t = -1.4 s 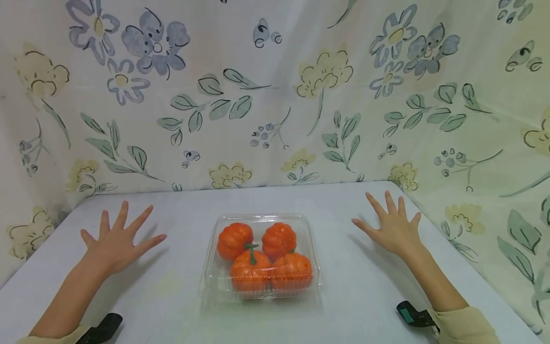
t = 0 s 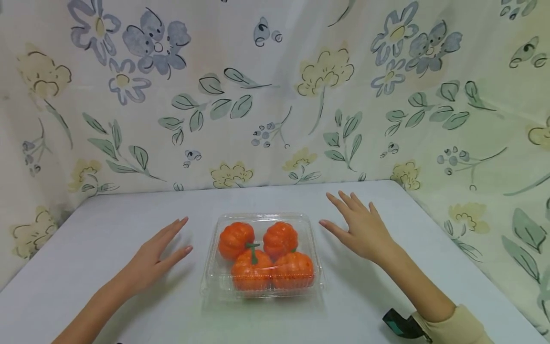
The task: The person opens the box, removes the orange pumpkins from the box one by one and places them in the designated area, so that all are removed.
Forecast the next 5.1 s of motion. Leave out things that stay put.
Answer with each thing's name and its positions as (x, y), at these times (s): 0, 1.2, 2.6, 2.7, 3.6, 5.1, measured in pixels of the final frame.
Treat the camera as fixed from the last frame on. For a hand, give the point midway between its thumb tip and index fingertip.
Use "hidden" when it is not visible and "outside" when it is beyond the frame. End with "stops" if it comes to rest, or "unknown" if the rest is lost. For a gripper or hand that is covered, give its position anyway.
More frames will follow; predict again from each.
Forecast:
left hand: (187, 234) (201, 259) (201, 285) (201, 284) (202, 283) (205, 274)
right hand: (325, 211) (264, 236) (217, 278) (216, 279) (215, 279) (230, 274)

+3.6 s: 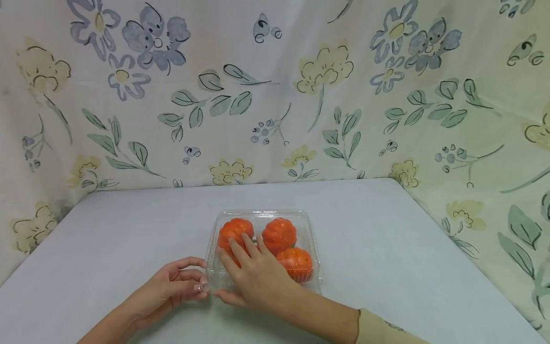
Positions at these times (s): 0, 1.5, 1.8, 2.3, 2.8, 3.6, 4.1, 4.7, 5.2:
clear plastic clamshell box: (262, 254) (262, 253) (262, 254) (261, 254) (261, 253) (261, 250) (260, 247) (260, 241) (261, 236)
left hand: (201, 277) (204, 269) (202, 265) (200, 260) (203, 261) (209, 260) (206, 238) (202, 203) (204, 197)
right hand: (214, 274) (229, 269) (239, 270) (259, 271) (276, 269) (297, 255) (301, 232) (315, 196) (312, 190)

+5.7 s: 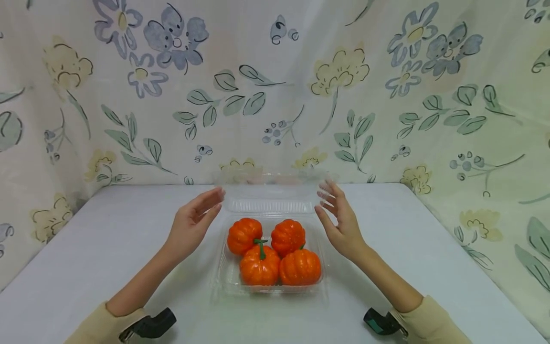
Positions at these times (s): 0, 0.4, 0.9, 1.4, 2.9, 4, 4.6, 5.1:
left hand: (220, 199) (221, 201) (223, 205) (225, 204) (228, 206) (224, 216) (222, 227) (223, 232)
right hand: (320, 196) (319, 198) (315, 202) (312, 203) (311, 203) (307, 211) (301, 213) (295, 217)

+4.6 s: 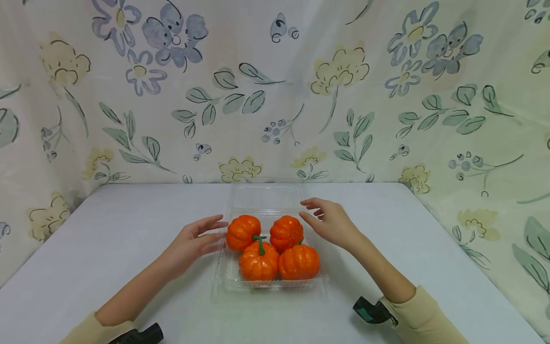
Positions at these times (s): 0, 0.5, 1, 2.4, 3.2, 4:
small orange pumpkin: (286, 233) (286, 233) (286, 233) (288, 232) (294, 228) (303, 224)
left hand: (222, 226) (222, 231) (222, 233) (219, 237) stops
right hand: (300, 212) (294, 216) (286, 221) (278, 230) (286, 226) (298, 222)

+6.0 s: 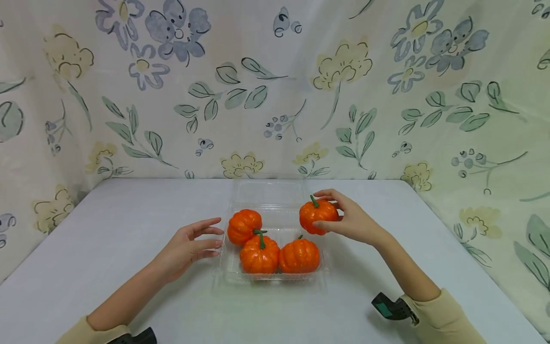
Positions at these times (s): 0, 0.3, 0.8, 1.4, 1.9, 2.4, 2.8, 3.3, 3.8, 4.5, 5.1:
small orange pumpkin: (319, 217) (319, 217) (320, 216) (326, 209) (335, 203) (341, 200) (344, 200) (346, 200) (348, 200) (344, 206) (340, 210)
right hand: (315, 211) (317, 213) (319, 213) (325, 206) (335, 199) (342, 197) (345, 196) (346, 197) (348, 197) (344, 202) (341, 206)

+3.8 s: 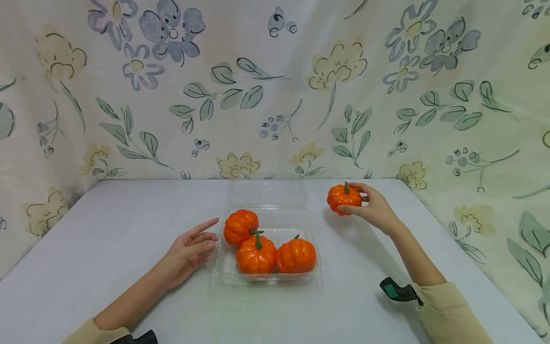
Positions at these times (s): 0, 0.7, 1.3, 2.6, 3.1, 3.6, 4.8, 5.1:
small orange pumpkin: (345, 200) (341, 205) (337, 209) stops
right hand: (344, 196) (341, 202) (338, 205) (344, 201) (345, 204) (346, 211) (329, 214) (319, 221)

